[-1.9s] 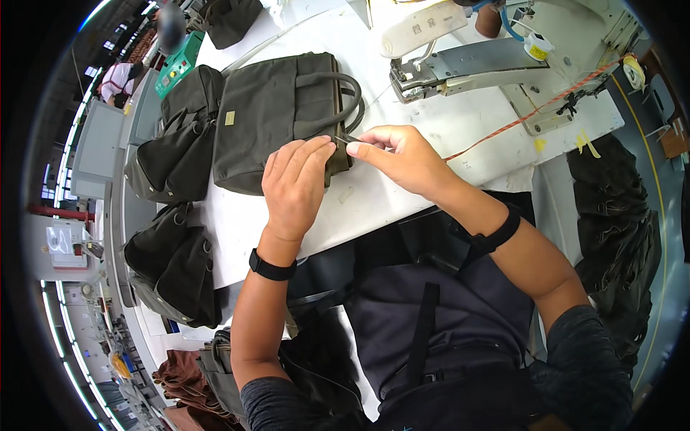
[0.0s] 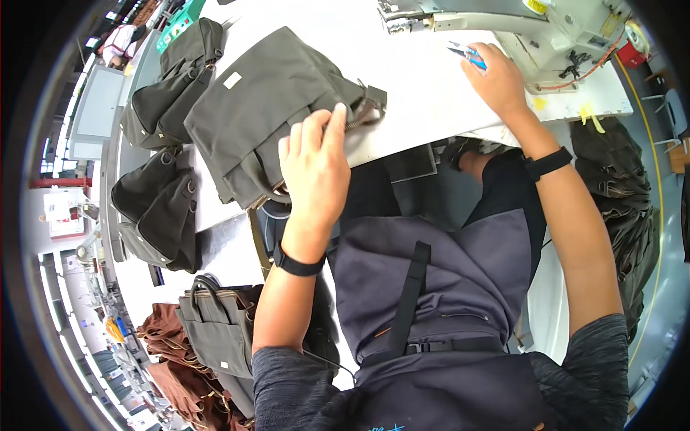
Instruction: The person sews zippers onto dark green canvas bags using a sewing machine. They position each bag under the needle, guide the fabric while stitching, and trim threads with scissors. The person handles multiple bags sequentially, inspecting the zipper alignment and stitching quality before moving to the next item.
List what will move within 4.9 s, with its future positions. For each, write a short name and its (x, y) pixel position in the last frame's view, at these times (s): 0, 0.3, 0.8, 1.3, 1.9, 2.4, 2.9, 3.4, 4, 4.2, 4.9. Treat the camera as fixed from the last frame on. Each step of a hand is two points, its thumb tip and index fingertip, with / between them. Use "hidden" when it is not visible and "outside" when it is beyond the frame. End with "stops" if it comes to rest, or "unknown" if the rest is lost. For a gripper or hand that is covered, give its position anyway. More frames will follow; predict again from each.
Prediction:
dark green canvas bag: (275, 113) (312, 121) (309, 122) (312, 124) (305, 124) (305, 119) (312, 103) (324, 111) (312, 107) (310, 107) (307, 113)
left hand: (337, 139)/(342, 107) (371, 180)/(390, 159) (376, 188)/(388, 165) (378, 190)/(390, 167) (379, 190)/(389, 168) (373, 167)/(386, 117) (356, 152)/(361, 117) (412, 217)/(409, 200) (348, 149)/(377, 133) (364, 128)/(380, 120) (356, 140)/(369, 134)
right hand: (465, 60)/(469, 46) (470, 55)/(471, 36) (392, 137)/(400, 130) (398, 134)/(397, 136) (399, 135)/(398, 137) (477, 51)/(480, 42) (474, 59)/(477, 53) stops

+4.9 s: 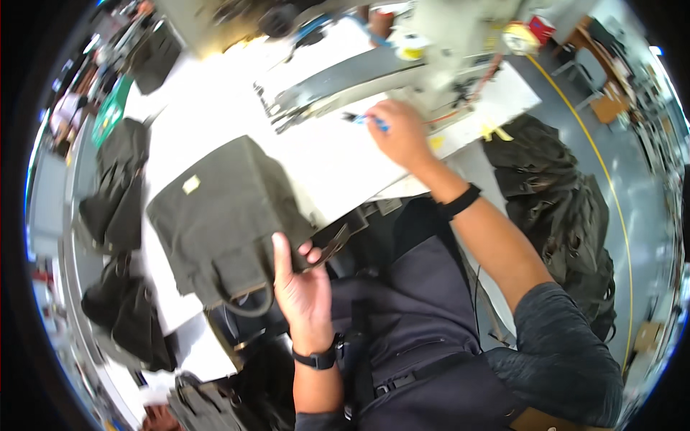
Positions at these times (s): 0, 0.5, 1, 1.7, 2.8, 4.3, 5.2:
dark green canvas bag: (226, 221) (235, 205) (231, 203) (230, 202) (229, 197) (140, 244) (137, 231)
left hand: (272, 239)/(282, 229) (268, 228)/(276, 225) (268, 226)/(275, 220) (281, 226)/(282, 218) (287, 255)/(281, 214) (70, 225)/(69, 206) (72, 223)/(74, 198)
right hand: (369, 121)/(372, 117) (370, 118)/(372, 111) (508, 132)/(513, 127) (364, 120)/(361, 113) (358, 117)/(356, 108) stops

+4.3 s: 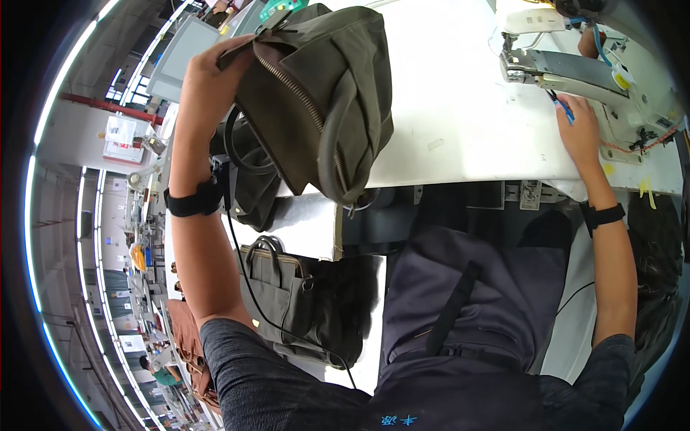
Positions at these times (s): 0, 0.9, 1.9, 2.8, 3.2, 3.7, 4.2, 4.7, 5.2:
dark green canvas bag: (318, 102) (326, 88) (353, 89) (369, 117) (368, 112) (370, 125) stops
blue thread snips: (562, 105) (559, 106) (562, 101) (562, 105) (562, 104) (561, 108) (561, 106) (568, 115) (571, 123)
left hand: (249, 52)/(252, 38) (253, 50)/(267, 32) (320, 8)/outside (312, 43)/(316, 39) (349, 54)/(355, 46) (346, 92)/(344, 77) (350, 132)/(342, 136) (209, 159)/(208, 172) (253, 42)/(250, 70)
right hand: (560, 106)/(561, 97) (559, 107)/(560, 99) (561, 105)/(561, 95) (560, 107)/(560, 98) (561, 108)/(560, 98) (559, 108)/(559, 101) (562, 109)/(562, 99) (565, 116)/(566, 106) (564, 119)/(567, 112)

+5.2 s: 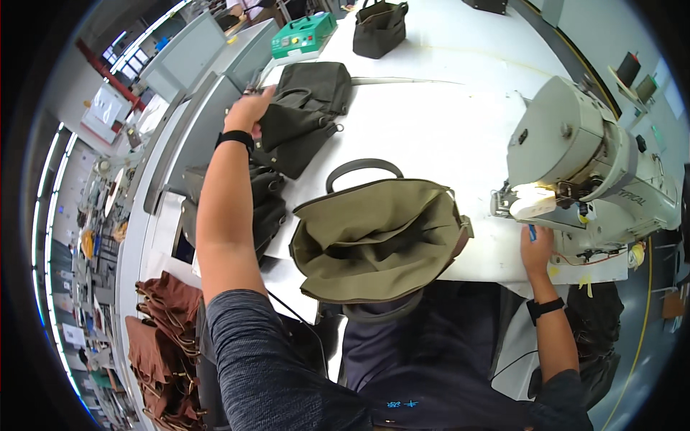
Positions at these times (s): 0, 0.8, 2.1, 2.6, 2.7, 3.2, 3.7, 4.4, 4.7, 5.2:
blue thread snips: (532, 231) (532, 223) (532, 212) (530, 217) (530, 218) (530, 220) (530, 224) (527, 229) (528, 228) (528, 220)
dark green canvas bag: (289, 124) (208, 254) (255, 348) (253, 335) (265, 326) (270, 316) (277, 323) (273, 317) (275, 317) (269, 313)
left hand: (272, 88)/(258, 114) (239, 288)/(261, 275) (268, 408)/(277, 366) (263, 368)/(257, 356) (270, 353)/(262, 341) (255, 342)/(253, 330) (266, 350)/(237, 328) (253, 350)/(229, 324) (261, 361)/(263, 337) (253, 355)/(231, 335)
right hand: (526, 227)/(530, 220) (529, 222)/(531, 214) (530, 215)/(531, 205) (530, 218)/(530, 209) (530, 219)/(530, 211) (532, 221)/(531, 212) (529, 223)/(527, 216) (525, 228)/(524, 221) (526, 226)/(525, 220) (531, 222)/(529, 214)

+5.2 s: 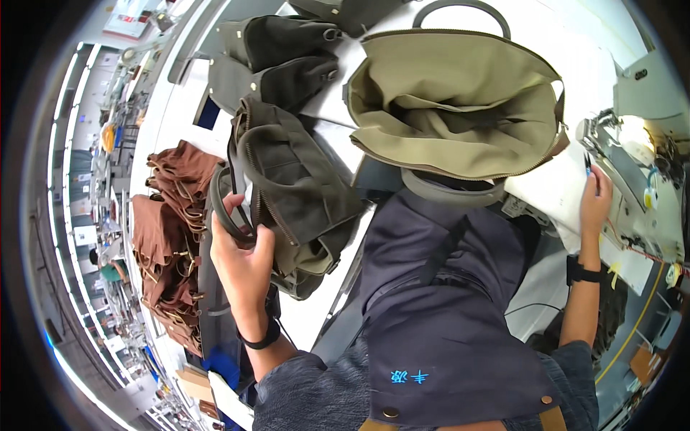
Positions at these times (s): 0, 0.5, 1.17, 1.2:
dark green canvas bag: (293, 178) (297, 179) (265, 210) (265, 211)
left hand: (263, 230)/(240, 202) (264, 215)/(233, 181) (191, 208)/(189, 190) (189, 206)/(189, 187)

